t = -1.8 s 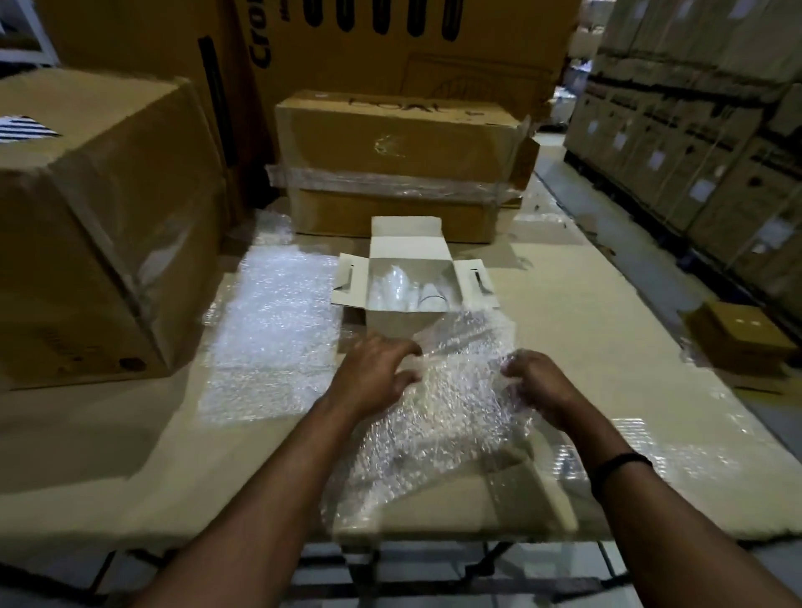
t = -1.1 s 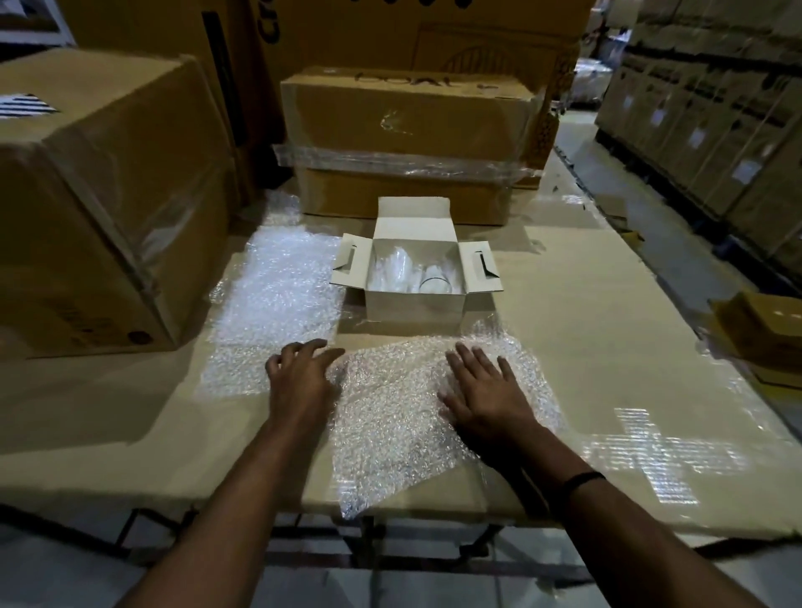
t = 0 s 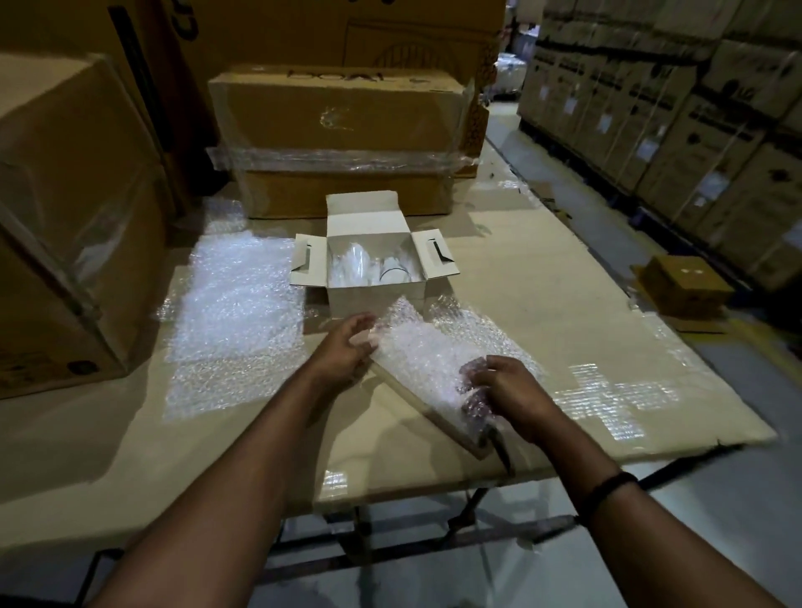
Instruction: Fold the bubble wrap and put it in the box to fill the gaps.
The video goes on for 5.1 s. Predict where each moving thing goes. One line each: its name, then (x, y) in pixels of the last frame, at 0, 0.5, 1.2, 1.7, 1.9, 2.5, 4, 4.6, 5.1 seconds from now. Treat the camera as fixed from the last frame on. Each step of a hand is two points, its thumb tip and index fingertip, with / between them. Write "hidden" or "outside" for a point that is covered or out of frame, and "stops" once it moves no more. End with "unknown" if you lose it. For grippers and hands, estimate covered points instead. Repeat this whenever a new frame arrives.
bubble wrap sheet: (432, 361) (470, 358) (446, 348) (441, 360) (438, 361) (428, 377) (370, 238) (373, 242) (369, 249)
left hand: (375, 342)/(378, 319) (418, 370)/(419, 349) (418, 365)/(410, 337) (407, 343)/(395, 348) (409, 345)/(404, 312) (409, 394)/(395, 348) (338, 235)/(344, 226) (343, 248)/(346, 235) (354, 249)/(359, 244)
right hand: (474, 386)/(463, 382) (527, 357)/(542, 326) (494, 374)/(488, 380) (467, 379)/(472, 340) (466, 385)/(470, 350) (464, 395)/(461, 356) (405, 235)/(398, 230) (402, 238)/(391, 230) (385, 244)/(374, 243)

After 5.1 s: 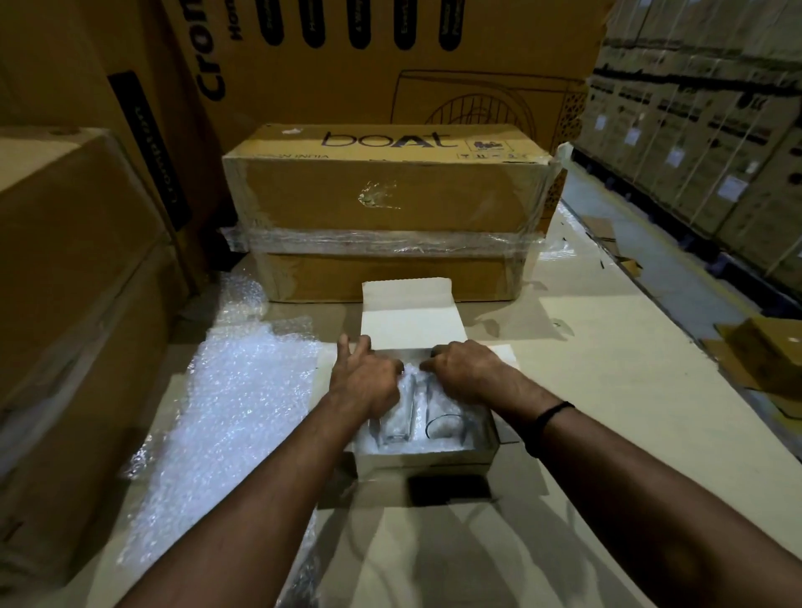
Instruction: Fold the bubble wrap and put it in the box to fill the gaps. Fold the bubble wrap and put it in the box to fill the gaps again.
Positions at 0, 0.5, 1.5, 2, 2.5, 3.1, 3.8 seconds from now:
left hand: (393, 380)/(400, 365) (375, 391)/(379, 370) (378, 425)/(374, 406) (246, 500)/(251, 488) (218, 506)/(233, 495) (239, 492)/(239, 483) (269, 476)/(264, 461)
right hand: (436, 372)/(419, 362) (454, 367)/(449, 362) (471, 433)/(470, 392) (295, 569)/(311, 507) (281, 550)/(299, 474) (279, 554)/(292, 489) (281, 552)/(295, 475)

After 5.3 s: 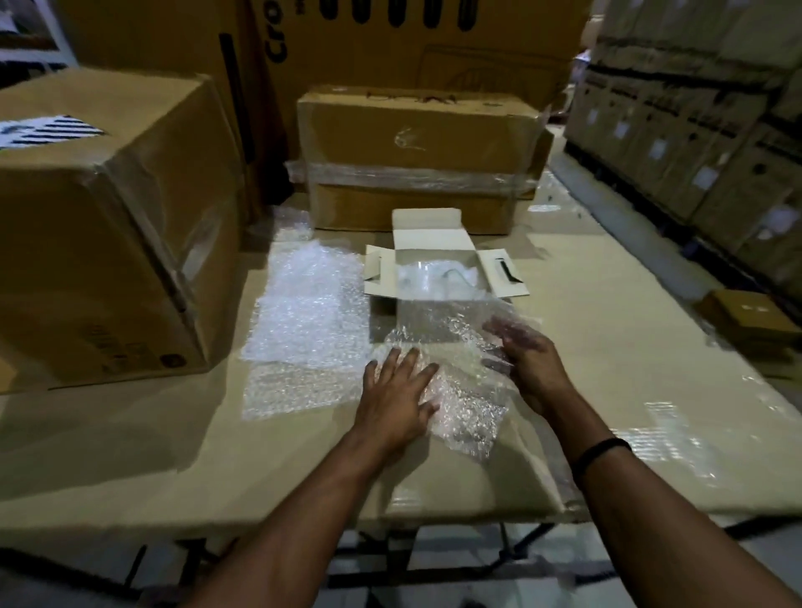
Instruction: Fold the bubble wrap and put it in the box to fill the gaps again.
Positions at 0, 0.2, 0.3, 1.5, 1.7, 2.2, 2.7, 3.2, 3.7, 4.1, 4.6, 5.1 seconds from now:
bubble wrap sheet: (454, 370) (462, 372) (465, 373) (466, 373) (466, 379) (461, 383) (463, 345) (480, 266) (479, 282) stops
left hand: (435, 396)/(434, 356) (437, 384)/(439, 360) (430, 370)/(433, 353) (431, 365)/(444, 327) (421, 389)/(433, 374) (441, 384)/(441, 357) (440, 363)/(445, 342) (465, 291)/(480, 283) (491, 299)/(485, 300) (490, 291)/(487, 293) (490, 296)/(483, 305) (504, 295)/(487, 308)
right hand: (500, 341)/(489, 324) (522, 369)/(501, 335) (540, 381)/(495, 348) (514, 355)/(504, 353) (518, 376)/(508, 371) (501, 393)/(491, 373) (508, 329)/(501, 323) (501, 245)/(488, 243) (484, 272)/(473, 271) (477, 268)/(470, 261) (495, 280)/(476, 288) (488, 273)/(487, 276)

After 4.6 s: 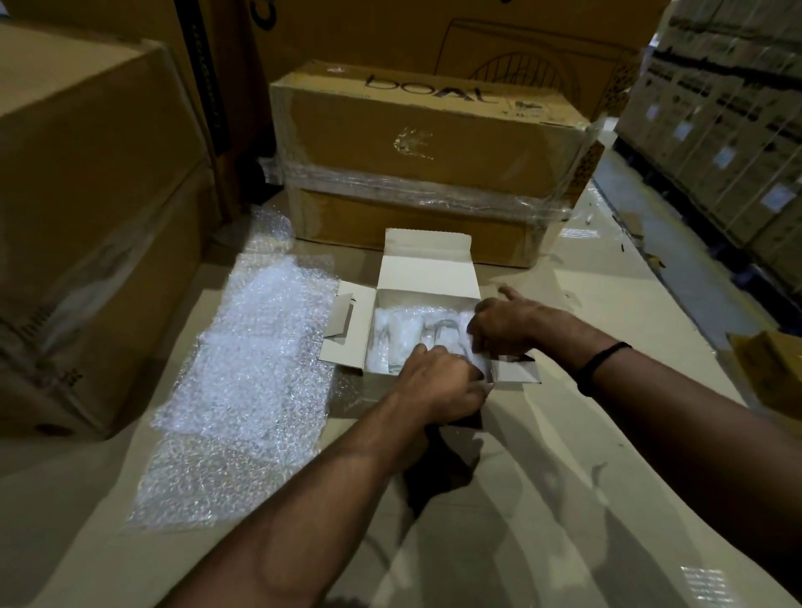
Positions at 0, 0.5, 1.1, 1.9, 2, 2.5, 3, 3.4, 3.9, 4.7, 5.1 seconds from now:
bubble wrap sheet: hidden hidden hidden (245, 386) (245, 385) (231, 389) (321, 475) (425, 490) (431, 514) (368, 526) (372, 518)
left hand: (484, 382)/(474, 386) (501, 386)/(478, 392) (477, 388)/(443, 377) (278, 404)/(269, 380) (270, 403)/(266, 389) (257, 396)/(264, 392) (295, 476)/(302, 446) (387, 587)/(390, 554) (341, 516)/(352, 554) (363, 605)/(347, 520) (293, 498)/(303, 509)
right hand: (498, 345)/(472, 349) (489, 335)/(488, 336) (487, 350)/(479, 359) (338, 441)/(339, 416) (310, 447)/(325, 406) (303, 447)/(315, 405) (356, 420)/(352, 426) (482, 475)/(483, 461) (531, 553)/(502, 528) (424, 595)/(423, 478) (450, 511)/(452, 510)

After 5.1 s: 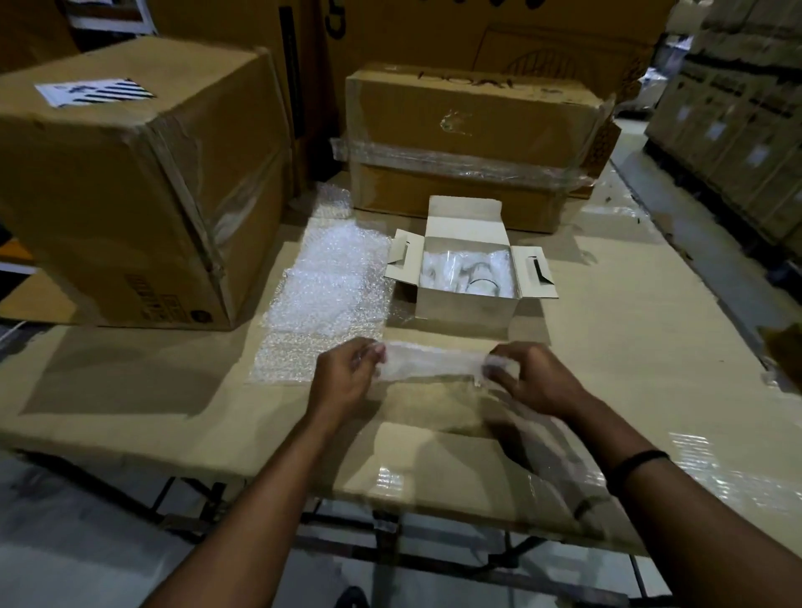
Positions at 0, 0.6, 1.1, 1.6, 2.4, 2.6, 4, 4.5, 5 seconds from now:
bubble wrap sheet: (432, 364) (440, 355) (434, 376) (437, 379) (448, 264) (442, 264) (432, 266) (430, 272) (430, 272)
left hand: (378, 345)/(384, 355) (364, 352)/(389, 335) (412, 373)/(421, 355) (412, 388)/(414, 346) (414, 286)/(418, 271) (424, 282)/(424, 276) (473, 276)/(441, 280) (470, 280)/(444, 288) (466, 288)/(438, 295)
right hand: (487, 370)/(489, 369) (519, 355)/(504, 347) (455, 381)/(460, 349) (469, 397)/(476, 366) (493, 240)/(482, 244) (465, 236)/(456, 239) (437, 243)/(425, 247) (434, 259)/(427, 266) (433, 272)/(423, 273)

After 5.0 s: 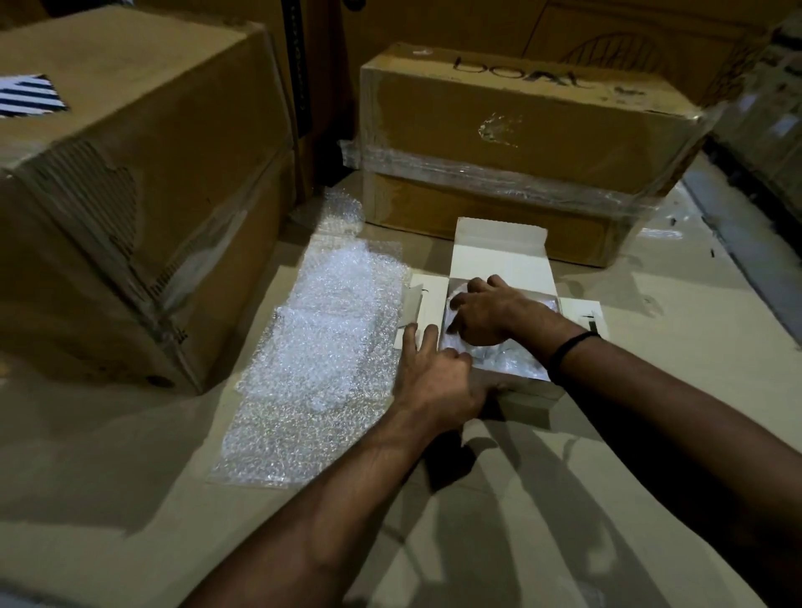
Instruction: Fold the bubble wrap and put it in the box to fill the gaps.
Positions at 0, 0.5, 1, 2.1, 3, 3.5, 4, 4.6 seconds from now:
bubble wrap sheet: hidden (311, 373) (341, 400) (518, 490) (474, 485) (462, 487) (490, 496) (466, 468)
left hand: (502, 375)/(462, 367) (326, 374)/(325, 369) (326, 384)/(328, 384) (530, 535)/(523, 471) (429, 454)/(444, 444) (444, 469)/(457, 447) (451, 485)/(465, 446) (440, 460)/(448, 454)
right hand: (456, 331)/(444, 326) (404, 407)/(400, 397) (409, 388)/(400, 401) (620, 531)/(624, 474) (485, 499)/(478, 411) (473, 493)/(504, 451) (536, 515)/(547, 512) (462, 542)/(495, 507)

